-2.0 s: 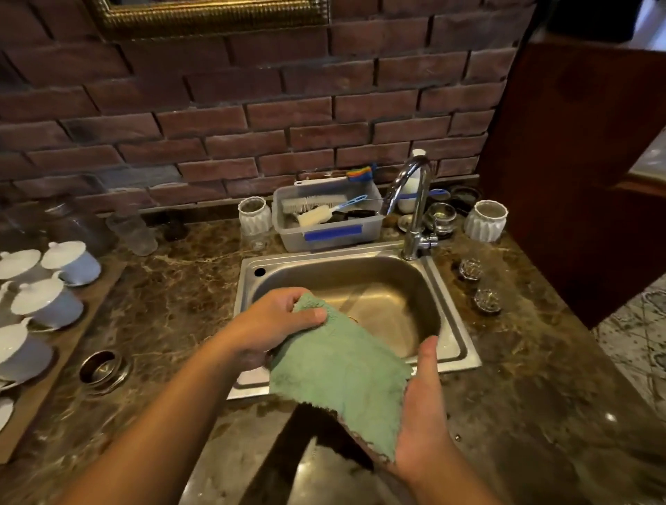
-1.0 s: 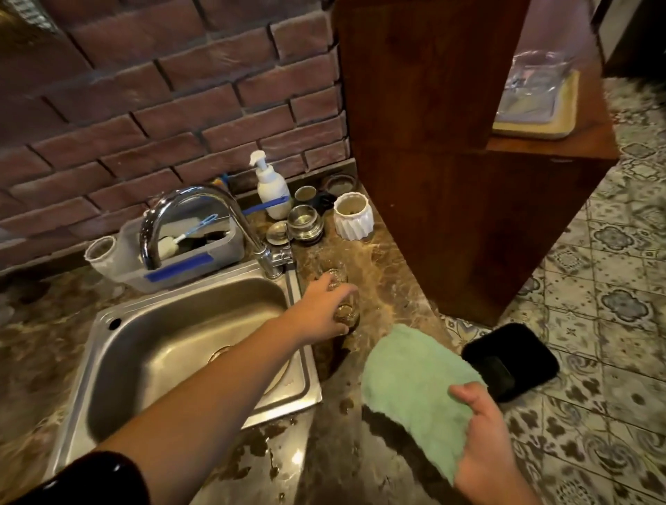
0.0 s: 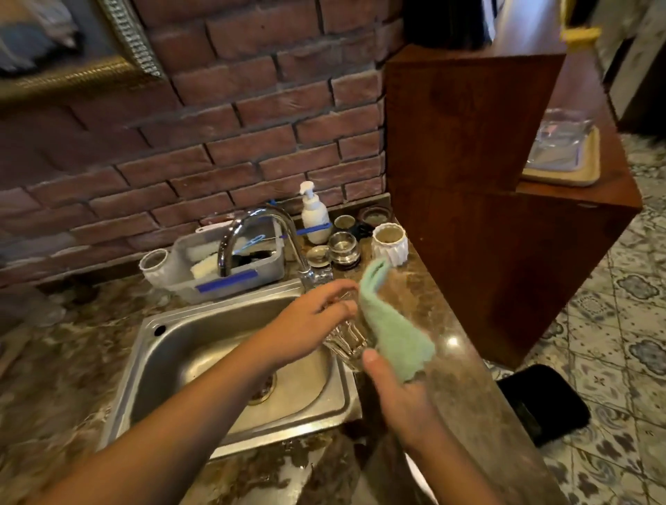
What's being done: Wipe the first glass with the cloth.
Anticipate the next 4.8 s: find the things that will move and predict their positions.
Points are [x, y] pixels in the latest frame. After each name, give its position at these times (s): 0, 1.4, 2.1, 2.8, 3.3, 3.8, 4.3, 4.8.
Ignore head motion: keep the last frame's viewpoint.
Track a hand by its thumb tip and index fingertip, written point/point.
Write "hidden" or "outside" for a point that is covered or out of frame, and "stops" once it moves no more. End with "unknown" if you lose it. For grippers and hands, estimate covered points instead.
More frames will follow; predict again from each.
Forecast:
green cloth: [395, 328] [153, 344] [105, 368] [50, 453] [154, 322] [150, 344] [192, 335] [166, 308]
clear drinking glass: [348, 337] [162, 334] [156, 346] [127, 411] [180, 309] [146, 321] [132, 366] [165, 382]
left hand: [359, 302]/[372, 288] [72, 335]/[130, 297] [41, 347]/[130, 290] outside/[48, 310] [119, 351]/[97, 312] [102, 361]/[80, 312] [51, 398]/[86, 336] [48, 438]/[130, 367]
right hand: [360, 348]/[361, 335] [104, 404]/[91, 364] [26, 432]/[73, 379] [3, 409]/[9, 371] [119, 371]/[98, 343] [120, 330]/[112, 323] [196, 312]/[186, 312] [174, 336]/[147, 323]

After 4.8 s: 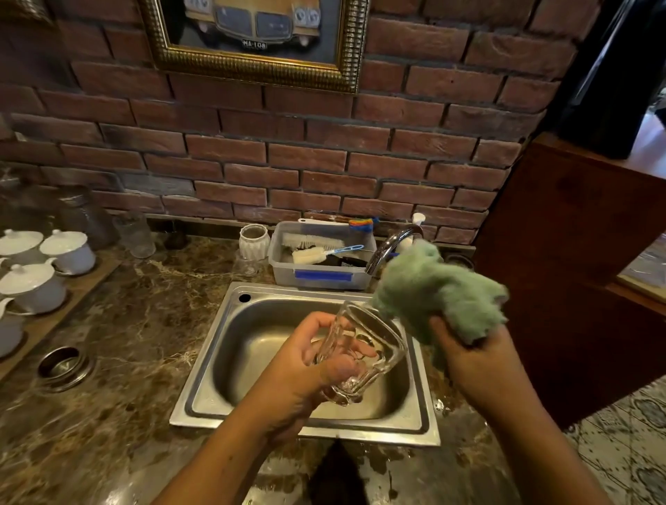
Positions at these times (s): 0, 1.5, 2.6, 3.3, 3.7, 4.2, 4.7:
green cloth: [437, 294] [374, 356] [391, 339] [385, 344] [392, 340] [377, 351] [397, 346]
clear drinking glass: [359, 351] [351, 342] [362, 328] [358, 330] [364, 328] [352, 341] [363, 364]
left hand: [370, 368]/[354, 328] [322, 294]/[347, 308] [341, 284]/[364, 298] [340, 289]/[361, 303] [329, 287]/[354, 293] [346, 301]/[367, 312] [367, 339]/[376, 326]
right hand: [424, 318]/[425, 301] [344, 369]/[337, 345] [349, 354]/[339, 328] [350, 354]/[340, 330] [351, 348]/[352, 330] [340, 382]/[333, 374] [372, 337]/[359, 354]

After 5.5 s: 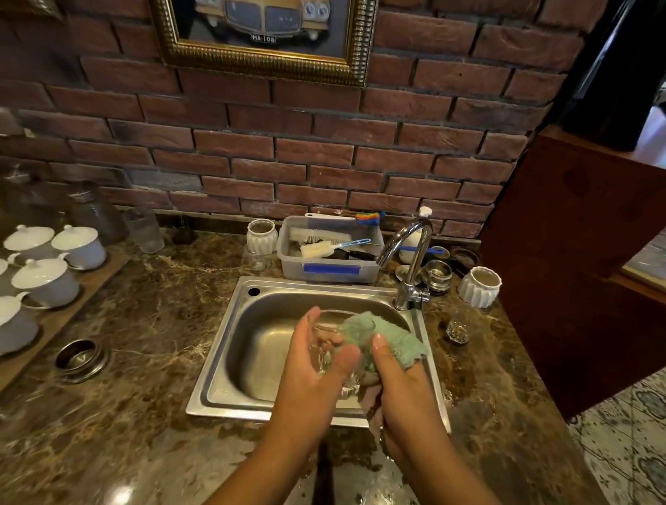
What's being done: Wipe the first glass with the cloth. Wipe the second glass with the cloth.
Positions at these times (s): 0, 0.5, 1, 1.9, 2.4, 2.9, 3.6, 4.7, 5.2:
green cloth: [383, 342] [313, 398] [218, 429] [207, 437] [291, 430] [466, 415] [536, 391] [549, 299] [539, 329]
clear drinking glass: [341, 349] [277, 387] [191, 419] [137, 424] [140, 431] [140, 431] hidden hidden hidden
clear drinking glass: [458, 329] [458, 329] [458, 329] [458, 329] [458, 329] [458, 329] [456, 327] [468, 310] [459, 316]
left hand: [365, 346]/[331, 304] [288, 424]/[263, 354] [188, 450]/[176, 390] [135, 451]/[104, 387] [275, 402]/[289, 410] [454, 388]/[452, 371] [490, 330]/[494, 298] [526, 268]/[524, 274] [535, 297]/[527, 275]
right hand: [373, 332]/[358, 334] [306, 369]/[282, 382] [219, 400]/[204, 414] [209, 435]/[207, 422] [300, 445]/[284, 409] [490, 424]/[441, 411] [550, 394]/[520, 386] [526, 309]/[547, 270] [526, 352]/[477, 297]

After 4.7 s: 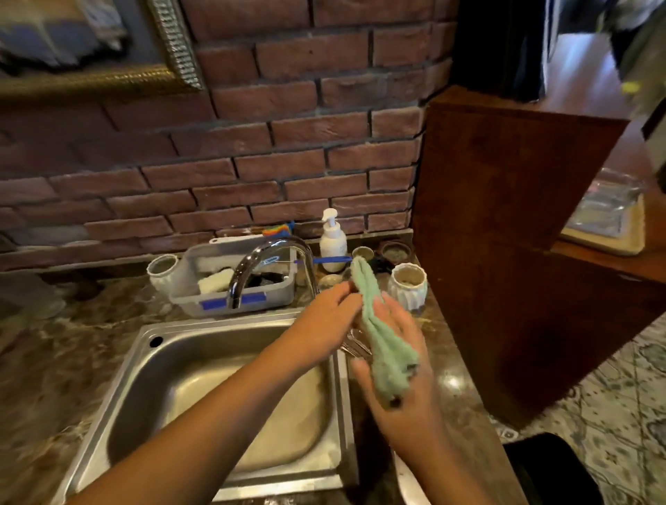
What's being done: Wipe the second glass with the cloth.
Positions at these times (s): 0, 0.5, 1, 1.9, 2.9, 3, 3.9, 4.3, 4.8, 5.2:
green cloth: [383, 335] [234, 451] [153, 426] [134, 413] [82, 417] [43, 453] outside [42, 468] outside [79, 429]
clear drinking glass: [356, 335] [278, 376] [242, 361] [230, 337] [169, 350] [165, 360] [147, 421] [163, 382] [144, 451] [175, 348]
left hand: [366, 292]/[381, 294] [202, 411]/[263, 347] [162, 362]/[186, 336] [99, 386]/[117, 339] outside/[50, 336] outside/[23, 365] outside outside/[41, 384] outside [17, 425]/[7, 322]
right hand: [356, 353]/[380, 295] outside/[209, 385] [100, 467]/[69, 425] [69, 456]/[22, 395] [3, 482]/outside outside outside outside outside [49, 466]/outside

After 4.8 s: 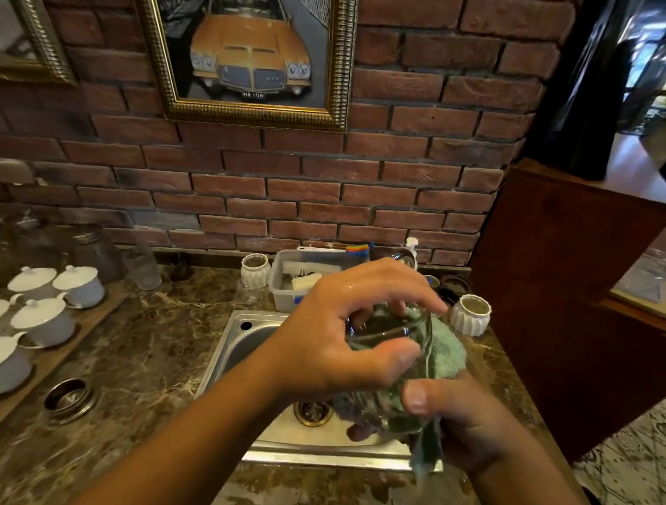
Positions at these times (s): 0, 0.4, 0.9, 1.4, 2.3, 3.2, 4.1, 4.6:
green cloth: [432, 375] [420, 321] [399, 342] [408, 366] [360, 390] [361, 376] [368, 409] [362, 400]
clear drinking glass: [390, 364] [374, 307] [336, 308] [360, 327] [322, 396] [328, 365] [334, 376] [327, 367]
left hand: [404, 330]/[435, 297] [413, 306]/[357, 258] [365, 322]/[320, 282] [398, 354]/[337, 282] [335, 395]/[342, 359] [305, 327]/[327, 337] [312, 324]/[331, 345] [310, 320]/[332, 332]
right hand: [395, 425]/[348, 339] [359, 353]/[369, 315] [356, 341]/[358, 325] [388, 339]/[357, 339] [327, 427]/[312, 393] [310, 394]/[318, 382] [306, 421]/[323, 372] [321, 391]/[311, 383]

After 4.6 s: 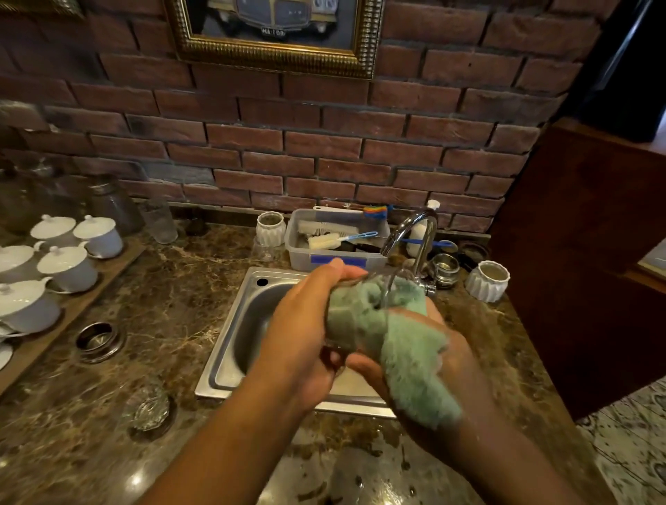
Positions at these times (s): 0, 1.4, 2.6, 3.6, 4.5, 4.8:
green cloth: [401, 344] [406, 345] [396, 307] [316, 422] [241, 421] [244, 415]
clear drinking glass: [362, 312] [376, 321] [348, 342] [272, 394] [201, 412] [206, 405]
left hand: [344, 266]/[369, 278] [350, 280]/[369, 291] [372, 325]/[352, 301] [298, 430]/[264, 357] [214, 439]/[197, 389] [218, 432]/[201, 383]
right hand: [359, 333]/[347, 326] [354, 351]/[353, 343] [379, 313]/[369, 308] [302, 419]/[289, 403] [233, 407]/[226, 410] [235, 402]/[231, 404]

